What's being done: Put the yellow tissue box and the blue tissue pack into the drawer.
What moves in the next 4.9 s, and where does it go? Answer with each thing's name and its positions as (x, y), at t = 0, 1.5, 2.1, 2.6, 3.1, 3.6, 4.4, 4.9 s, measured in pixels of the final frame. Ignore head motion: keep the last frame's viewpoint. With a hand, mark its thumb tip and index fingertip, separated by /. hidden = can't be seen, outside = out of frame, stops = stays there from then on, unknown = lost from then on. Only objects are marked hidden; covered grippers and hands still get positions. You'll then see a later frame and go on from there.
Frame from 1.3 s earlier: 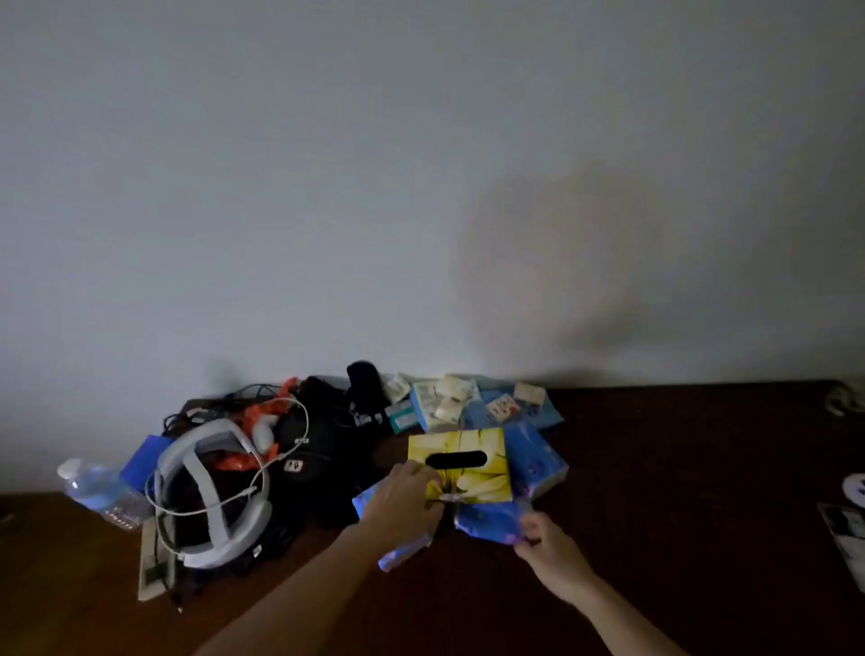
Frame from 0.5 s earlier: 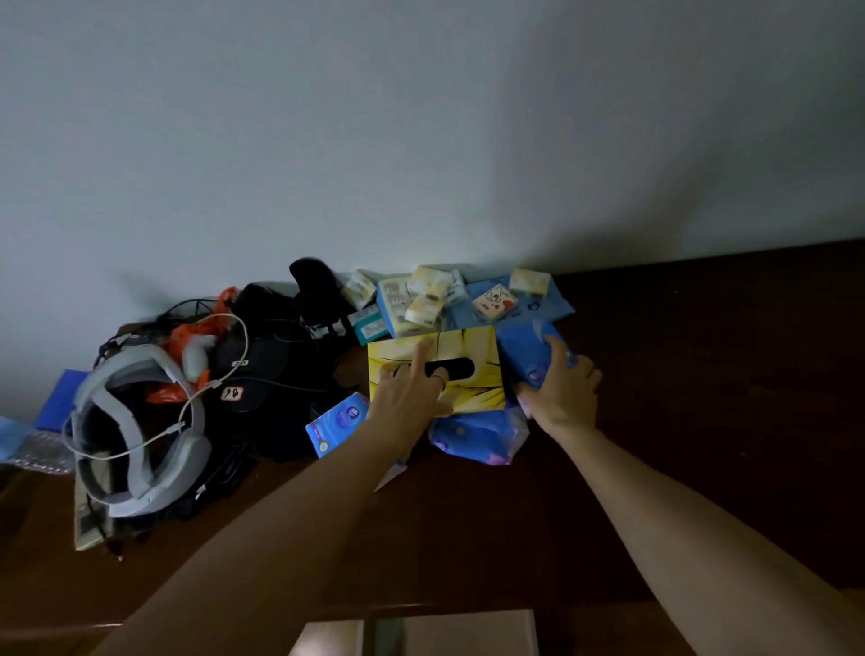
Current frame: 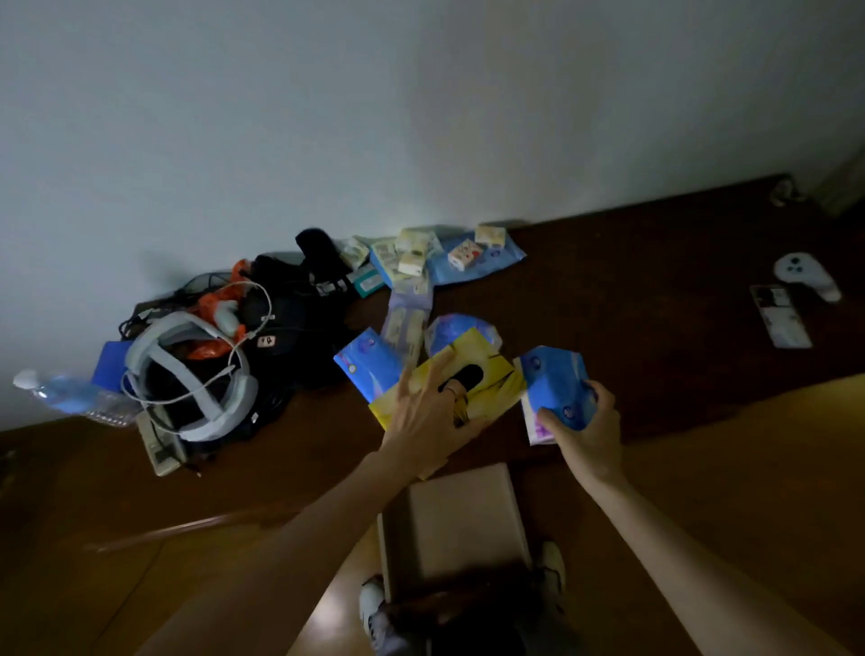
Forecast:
yellow tissue box: (449, 392) (428, 546) (408, 566) (413, 565) (411, 564) (409, 562) (411, 564) (420, 572)
blue tissue pack: (556, 391) (469, 517) (470, 554) (465, 550) (462, 539) (424, 501) (405, 511) (410, 526)
left hand: (484, 414)/(462, 387) (448, 537)/(430, 528) (428, 562)/(408, 559) (416, 566)/(392, 543) (409, 576)/(379, 562) (407, 573)/(380, 562) (408, 576)/(381, 560) (375, 524)/(368, 512)
right hand: (538, 414)/(584, 382) (463, 525)/(482, 496) (471, 560)/(485, 532) (465, 558)/(475, 522) (466, 557)/(471, 511) (437, 508)/(441, 481) (417, 522)/(415, 505) (440, 503)/(426, 509)

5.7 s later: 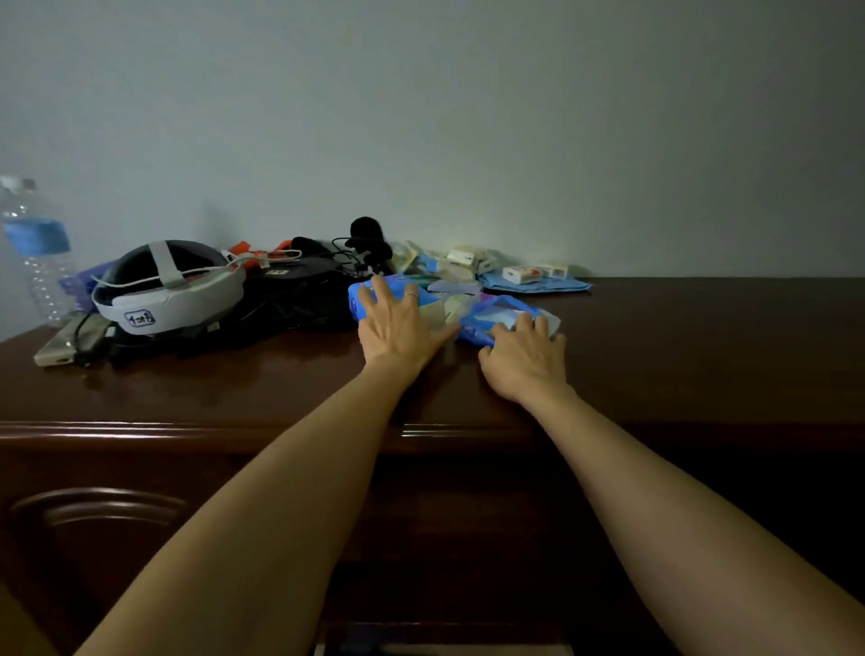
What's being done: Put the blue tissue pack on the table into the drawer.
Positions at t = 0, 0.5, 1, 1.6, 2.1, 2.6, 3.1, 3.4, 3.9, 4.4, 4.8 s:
blue tissue pack: outside outside outside outside outside (363, 654) stops
blue tissue pack: (389, 300) (409, 335) outside outside outside outside outside outside outside outside outside
crumpled blue tissue pack: (507, 321) (522, 335) (548, 618) outside outside stops
left hand: (457, 321)/(408, 293) (450, 360)/(416, 314) outside/(439, 636) outside outside outside outside outside outside outside outside
right hand: (485, 344)/(497, 338) (500, 369)/(509, 374) outside outside outside/(382, 648) outside outside outside outside outside outside

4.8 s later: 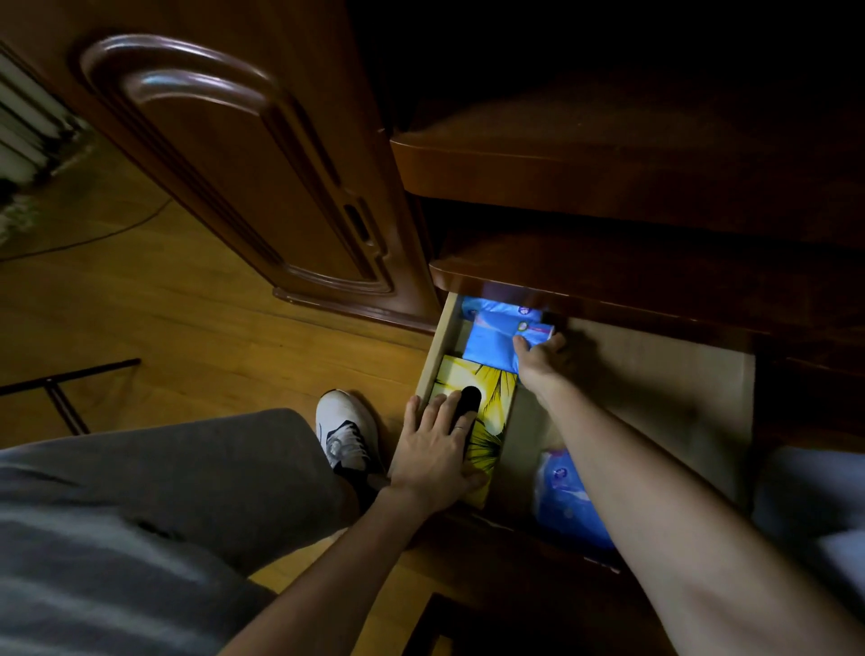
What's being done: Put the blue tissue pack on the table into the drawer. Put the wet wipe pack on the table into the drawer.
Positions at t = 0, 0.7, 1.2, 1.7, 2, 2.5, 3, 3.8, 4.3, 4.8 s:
yellow tissue box: (470, 423) (463, 427) (460, 422) (459, 416) (458, 415) (456, 425) (472, 479) stops
blue tissue pack: (506, 342) (506, 343) (492, 337) (487, 338) (489, 338) (495, 344) stops
crumpled blue tissue pack: (573, 499) (573, 499) (573, 499) (573, 499) (573, 499) (573, 499) (608, 497) (652, 522) (657, 516) (690, 550)
left hand: (486, 471)/(472, 404) (471, 410)/(429, 340) (470, 397)/(430, 343) (470, 397)/(429, 345) (467, 397)/(429, 345) (463, 400)/(429, 346) (505, 457)/(490, 398) (509, 470)/(499, 393) (466, 466)/(496, 397) (576, 169)/(606, 142)
right hand: (519, 338)/(553, 343) (525, 354)/(532, 358) (506, 345)/(526, 348) (519, 328)/(513, 335) (542, 338)/(539, 340) (536, 345)/(541, 336) (626, 482)/(648, 434) (642, 535)/(639, 474) (640, 513)/(637, 468) (780, 287)/(743, 262)

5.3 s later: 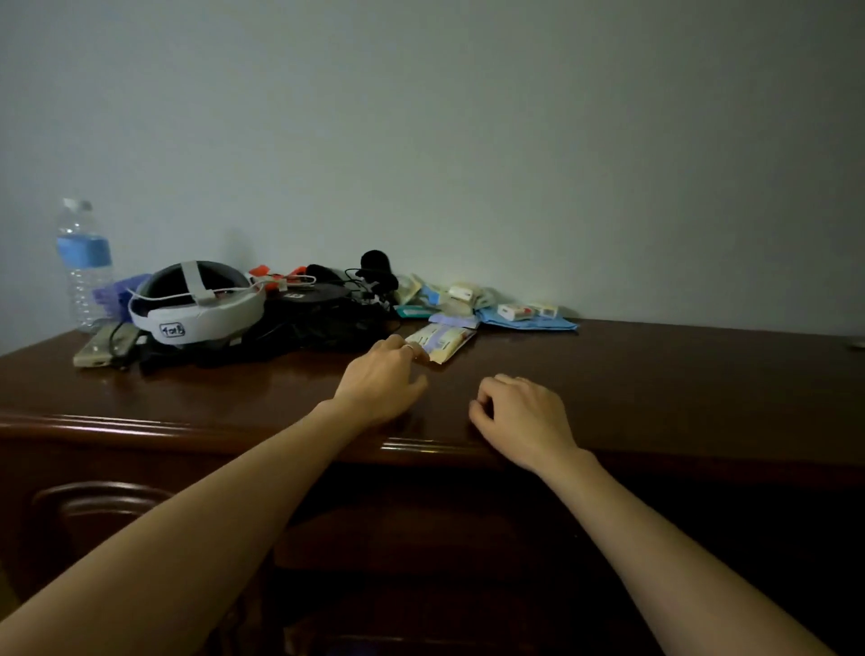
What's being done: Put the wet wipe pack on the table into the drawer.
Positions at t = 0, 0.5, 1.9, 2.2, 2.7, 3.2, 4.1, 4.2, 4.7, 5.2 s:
light blue wet wipe pack: (528, 322) (528, 322) (515, 445) (479, 624) outside outside outside outside outside outside
cream and purple wet wipe pack: (439, 341) (445, 336) (405, 506) outside outside outside outside outside outside outside
left hand: (423, 374)/(425, 354) (462, 350)/(443, 328) (402, 548)/(399, 485) outside/(385, 634) outside outside outside outside outside outside
right hand: (468, 401)/(479, 408) (501, 330)/(512, 306) (544, 511)/(567, 488) outside/(537, 618) outside outside outside outside outside outside

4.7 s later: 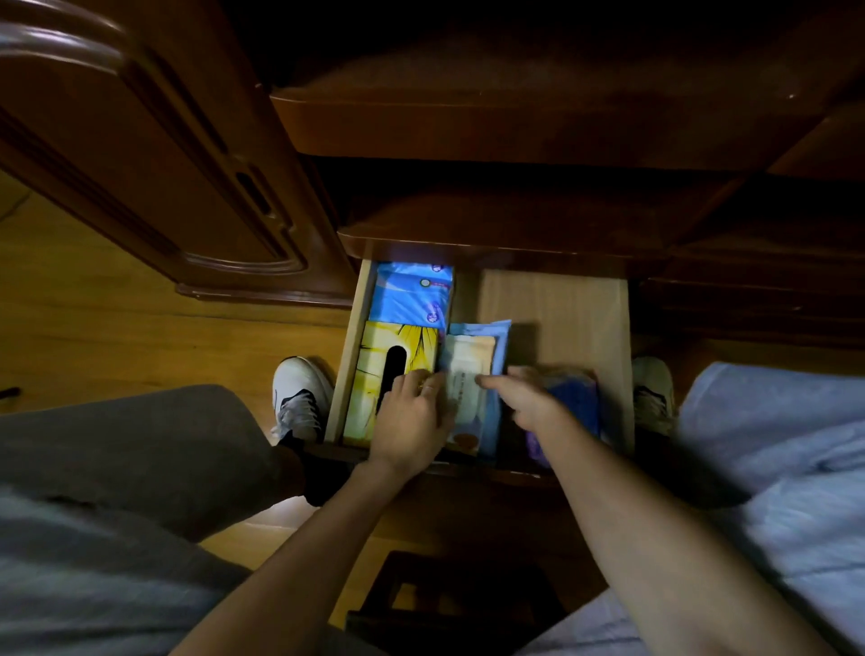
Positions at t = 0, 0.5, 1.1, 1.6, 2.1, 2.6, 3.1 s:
light blue wet wipe pack: (489, 372) (538, 376) (481, 382) (478, 393) (483, 337) stops
cream and purple wet wipe pack: (466, 392) (470, 375) (384, 373) (427, 376) (487, 382) (470, 388) (479, 455)
left hand: (456, 404)/(440, 368) (464, 366)/(440, 368) (356, 363)/(348, 359) (398, 366)/(387, 358) (438, 379)/(434, 360) (432, 406)/(413, 367) (401, 197)/(409, 151)
right hand: (474, 381)/(482, 379) (543, 358)/(555, 356) (491, 385)/(495, 342) (485, 405)/(466, 383) (491, 368)/(496, 362) (467, 397)/(498, 365) (588, 196)/(577, 145)

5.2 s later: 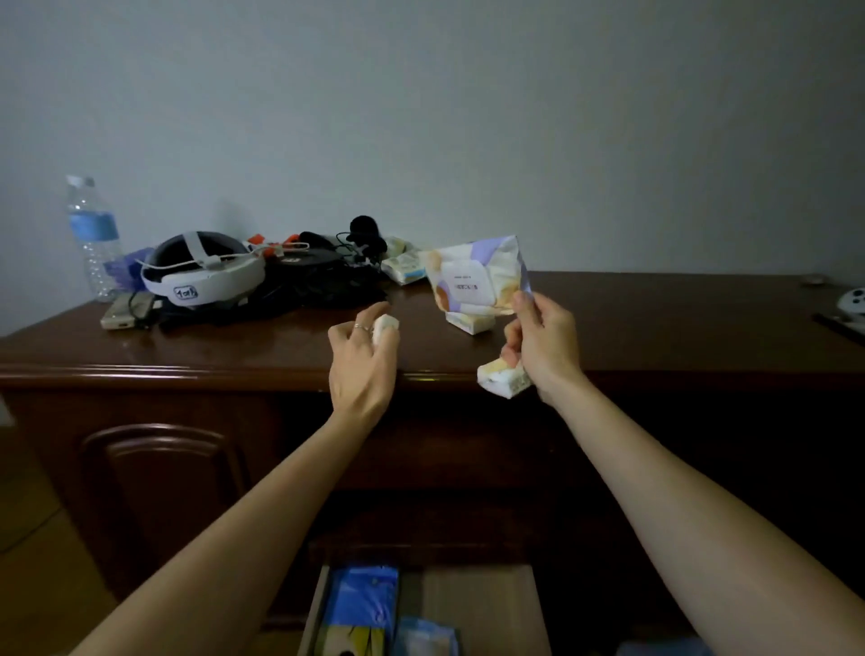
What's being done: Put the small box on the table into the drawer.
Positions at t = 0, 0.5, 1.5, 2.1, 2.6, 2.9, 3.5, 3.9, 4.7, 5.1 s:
cream and purple wet wipe pack: (476, 277) (433, 558) outside outside stops
small white box with red print: (384, 329) (384, 561) outside outside outside outside outside outside outside (403, 616)
small yellow and white box: (503, 377) (518, 581) outside outside outside outside (474, 623) (466, 626) (409, 596) (412, 582)
left hand: (388, 320)/(389, 303) (409, 560)/(390, 543) outside outside (394, 647)/outside outside outside outside outside/(354, 639) (389, 628)/(385, 631)
right hand: (517, 293)/(505, 315) (467, 507)/(470, 533) outside outside/(419, 655) (425, 650)/(441, 644) outside/(427, 635) (484, 630)/(491, 606) (472, 629)/(478, 621) (419, 612)/(415, 602) (407, 626)/(406, 617)

